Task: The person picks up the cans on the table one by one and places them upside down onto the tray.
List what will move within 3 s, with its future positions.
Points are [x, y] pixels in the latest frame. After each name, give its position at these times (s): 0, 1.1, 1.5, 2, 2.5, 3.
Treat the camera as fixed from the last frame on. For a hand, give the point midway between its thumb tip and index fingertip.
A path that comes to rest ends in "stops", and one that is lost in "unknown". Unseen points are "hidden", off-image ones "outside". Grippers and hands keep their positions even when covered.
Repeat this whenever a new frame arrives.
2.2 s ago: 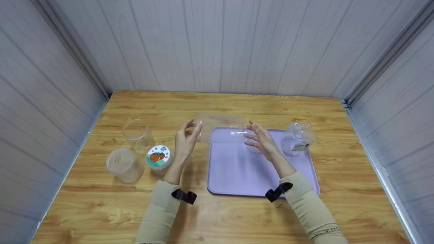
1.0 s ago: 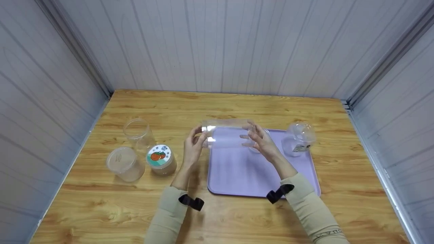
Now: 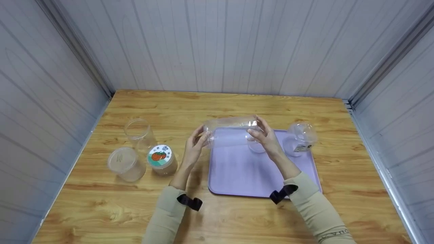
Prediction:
left hand: [203, 127] [189, 122] [184, 122] [180, 130] [177, 139] [177, 144]
right hand: [250, 121] [246, 118] [241, 119] [237, 119] [234, 120] [230, 120]

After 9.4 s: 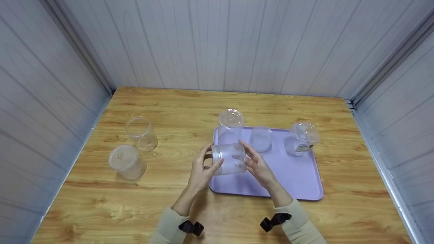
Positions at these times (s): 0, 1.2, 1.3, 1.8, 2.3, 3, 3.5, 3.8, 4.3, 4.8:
short clear can with colorful printed lid: [229, 159] [235, 161] [236, 161] [248, 159] [261, 160] [275, 163] [281, 165] [284, 168] [290, 171] [296, 174]
left hand: [216, 149] [221, 153] [221, 153] [215, 153] [203, 151] [181, 140] [166, 135] [160, 133] [151, 127] [147, 122]
right hand: [239, 148] [244, 151] [245, 152] [258, 151] [270, 151] [283, 154] [288, 156] [289, 159] [290, 163] [294, 165]

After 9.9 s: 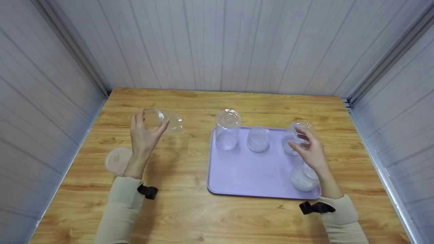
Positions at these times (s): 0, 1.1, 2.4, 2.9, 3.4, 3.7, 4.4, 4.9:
clear plastic can with threaded rim: [163, 121] [185, 123] [214, 136] [225, 139] [235, 145] [241, 147] [246, 151] [247, 150]
left hand: [155, 114] [171, 116] [196, 127] [204, 131] [216, 137] [221, 140] [226, 142] [229, 142]
right hand: [291, 134] [285, 131] [278, 131] [273, 133] [269, 136] [265, 138] [261, 141] [260, 142]

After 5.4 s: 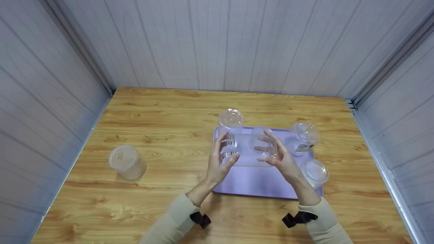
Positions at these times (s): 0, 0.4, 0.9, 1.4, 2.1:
clear plastic can with threaded rim: [249, 150] [249, 151] [251, 151] [254, 153] [259, 157]
left hand: [231, 141] [232, 143] [231, 143] [223, 140] [210, 139]

